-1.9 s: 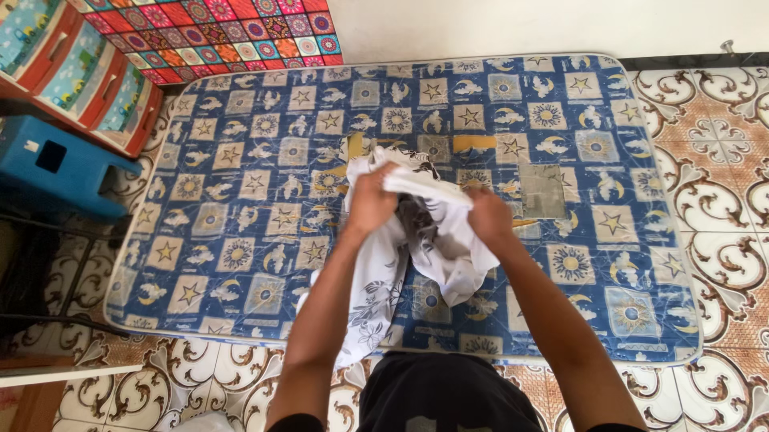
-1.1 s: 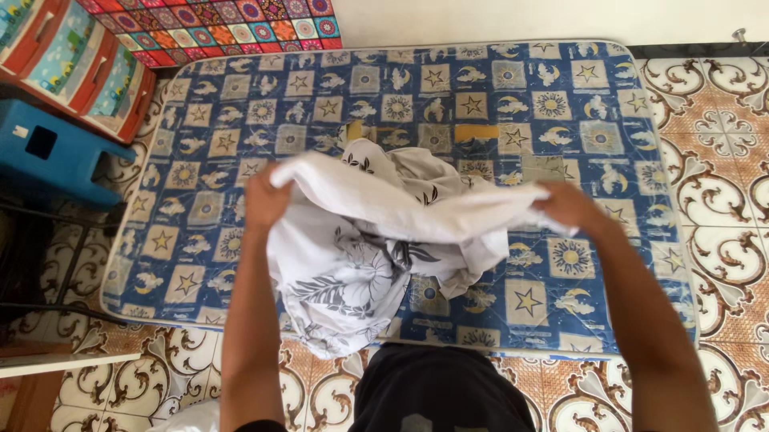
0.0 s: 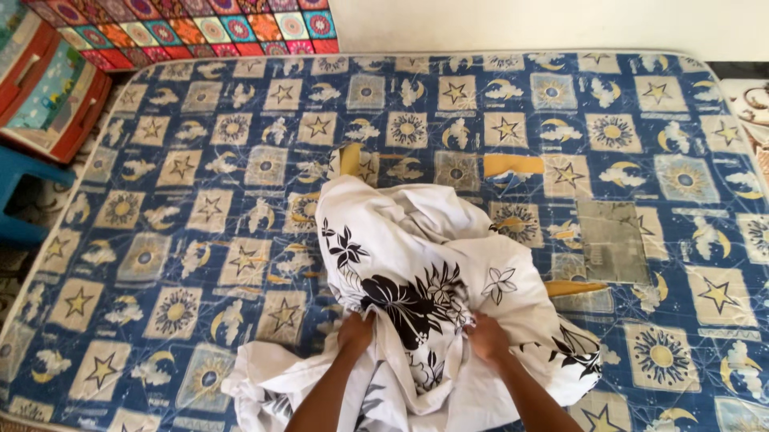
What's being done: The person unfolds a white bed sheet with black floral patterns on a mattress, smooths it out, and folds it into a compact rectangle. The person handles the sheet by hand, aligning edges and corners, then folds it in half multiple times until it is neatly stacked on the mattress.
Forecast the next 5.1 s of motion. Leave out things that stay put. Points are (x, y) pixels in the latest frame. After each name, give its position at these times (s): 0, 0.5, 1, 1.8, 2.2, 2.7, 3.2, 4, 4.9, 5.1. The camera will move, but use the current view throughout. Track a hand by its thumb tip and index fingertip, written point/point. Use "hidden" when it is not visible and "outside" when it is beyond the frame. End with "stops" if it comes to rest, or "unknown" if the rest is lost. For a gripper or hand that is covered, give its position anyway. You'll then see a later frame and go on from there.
white bed sheet with black floral pattern: (415, 300) (405, 138) (426, 170) (417, 225) (405, 227) (423, 241) (440, 282) (434, 280) (413, 224) (407, 218)
left hand: (362, 319)/(344, 319) (354, 72)/(334, 67) (276, 252)/(288, 232) (243, 321)/(221, 324) (318, 362)/(326, 330) (444, 381)/(460, 365) outside (505, 299)/(485, 268) (492, 291)/(479, 264) (487, 290)/(475, 266)
right hand: (462, 331)/(474, 310) (520, 104)/(536, 89) (564, 265)/(553, 256) (633, 305)/(648, 292) (541, 318)/(534, 299) (615, 385)/(574, 344) outside/(655, 405) (539, 299)/(536, 268) (522, 253)/(516, 223) (517, 254)/(512, 224)

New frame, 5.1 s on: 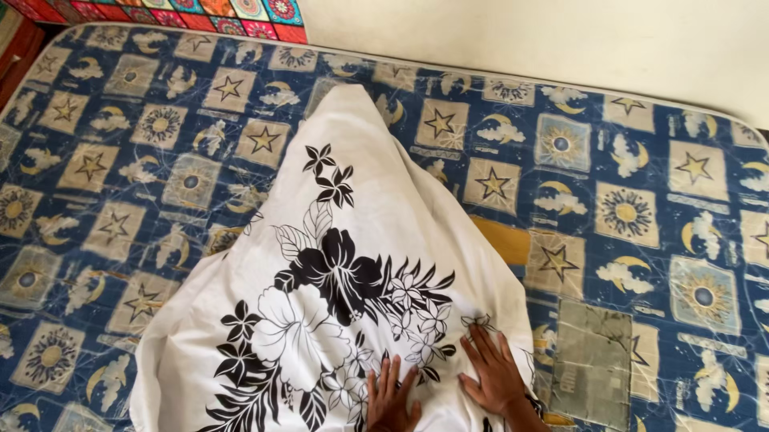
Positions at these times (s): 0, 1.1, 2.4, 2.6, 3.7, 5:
white bed sheet with black floral pattern: (342, 288) (372, 339) (361, 312) (372, 319) (414, 321) (443, 313)
left hand: (416, 402)/(412, 364) (463, 404)/(431, 375) (456, 389)/(429, 359) (454, 386)/(429, 361) (518, 352)/(495, 362) (553, 345)/(523, 356)
right hand: (460, 373)/(464, 333) (477, 370)/(464, 321) (483, 343)/(465, 318) (482, 338)/(466, 318) (482, 259)/(473, 257) (483, 340)/(463, 323)

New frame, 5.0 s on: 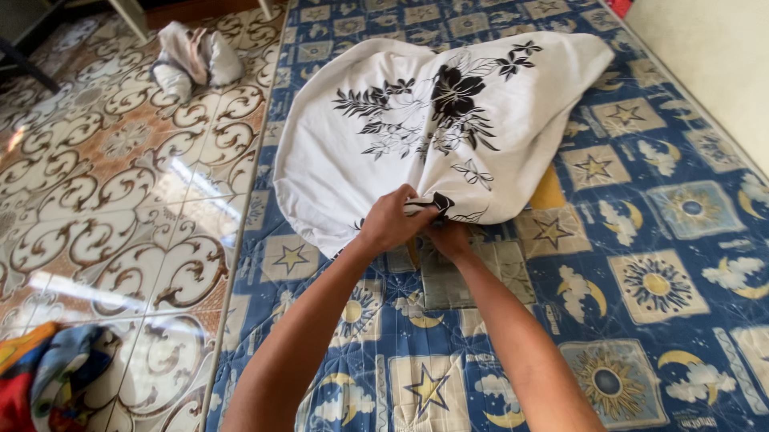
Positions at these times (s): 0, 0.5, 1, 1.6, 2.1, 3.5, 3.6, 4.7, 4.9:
white bed sheet with black floral pattern: (421, 132) (431, 128) (423, 139) (419, 150) (416, 151) (436, 192) (438, 193) (422, 212) (402, 221)
left hand: (431, 214)/(413, 198) (390, 218)/(397, 189) (359, 234)/(363, 228) (354, 282)/(351, 240) (452, 257)/(462, 244) (401, 290)/(395, 266) (371, 264)/(355, 247) (202, 297)/(205, 294) (187, 326)/(199, 323)
right hand: (420, 225)/(427, 206) (461, 190)/(430, 195) (522, 201)/(505, 190) (546, 177)/(540, 164) (551, 210)/(528, 199) (511, 267)/(530, 239) (477, 260)/(490, 229) (355, 313)/(348, 302) (349, 319)/(346, 313)

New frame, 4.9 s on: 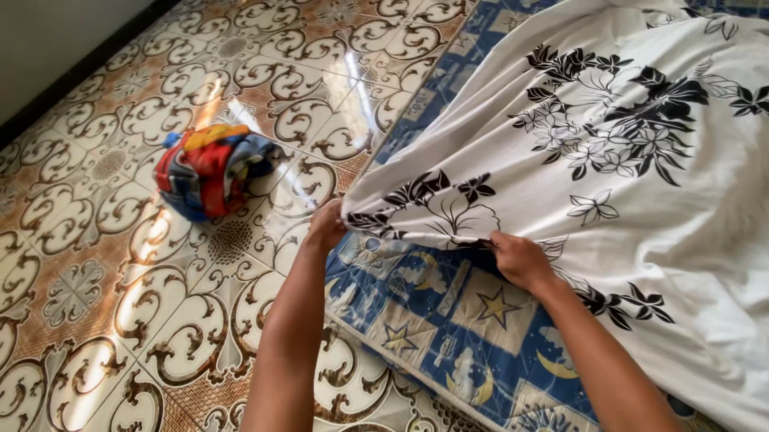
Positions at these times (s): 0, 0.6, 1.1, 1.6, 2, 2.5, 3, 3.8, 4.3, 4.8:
white bed sheet with black floral pattern: (607, 174) (540, 171) (502, 179) (493, 174) (493, 188) (470, 190) (475, 189) (473, 189) (513, 182) (540, 164)
left hand: (341, 192)/(351, 193) (319, 230)/(326, 237) (312, 248)/(312, 260) (296, 254)/(306, 258) (337, 240)/(348, 245) (337, 236)/(342, 242) (330, 233)/(333, 239) (335, 245)/(337, 251) (381, 231)/(376, 220) (562, 258)/(562, 234)
right hand: (496, 249)/(492, 242) (461, 262)/(459, 261) (430, 268)/(430, 265) (402, 280)/(408, 267) (370, 259)/(370, 252) (362, 272)/(366, 274) (381, 277)/(381, 273) (367, 291)/(371, 293) (451, 293)/(445, 269) (596, 252)/(607, 227)

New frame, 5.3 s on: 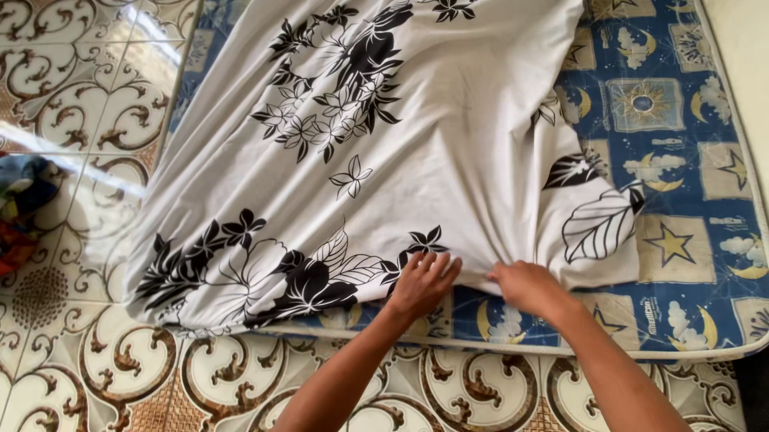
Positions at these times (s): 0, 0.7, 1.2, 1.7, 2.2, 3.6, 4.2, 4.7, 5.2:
white bed sheet with black floral pattern: (384, 162) (348, 165) (332, 170) (330, 183) (299, 175) (278, 194) (287, 171) (306, 164) (313, 164)
left hand: (447, 276)/(457, 258) (424, 311)/(441, 295) (397, 240)/(410, 253) (445, 281)/(441, 252) (476, 289)/(487, 246) (518, 303)/(489, 270) (519, 310)/(507, 290) (520, 304)/(546, 268) (446, 216)/(416, 199)
right hand: (498, 282)/(502, 284) (539, 200)/(546, 194) (428, 232)/(429, 214) (492, 241)/(487, 236) (593, 288)/(585, 285) (543, 257)/(497, 230) (528, 143)/(529, 134) (702, 127)/(700, 127) (530, 228)/(544, 211)

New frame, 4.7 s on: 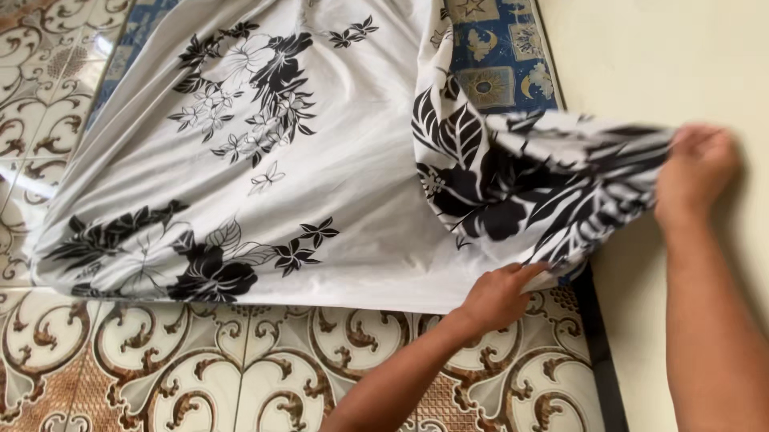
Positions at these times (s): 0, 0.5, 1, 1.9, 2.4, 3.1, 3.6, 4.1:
white bed sheet with black floral pattern: (324, 168) (332, 167) (338, 188) (323, 187) (351, 201) (335, 205) (316, 197) (353, 201)
left hand: (522, 297)/(546, 263) (453, 217)/(424, 202) (489, 205)/(471, 179) (423, 259)/(416, 227) (425, 266)/(418, 234) (441, 226)/(428, 207) (408, 203)/(402, 207) (495, 182)/(462, 173)
right hand: (684, 135)/(682, 134) (531, 229)/(544, 214) (548, 179)/(558, 195) (512, 212)/(513, 215) (654, 156)/(679, 157) (475, 240)/(465, 240) (489, 216)/(495, 200) (491, 213)/(504, 182)

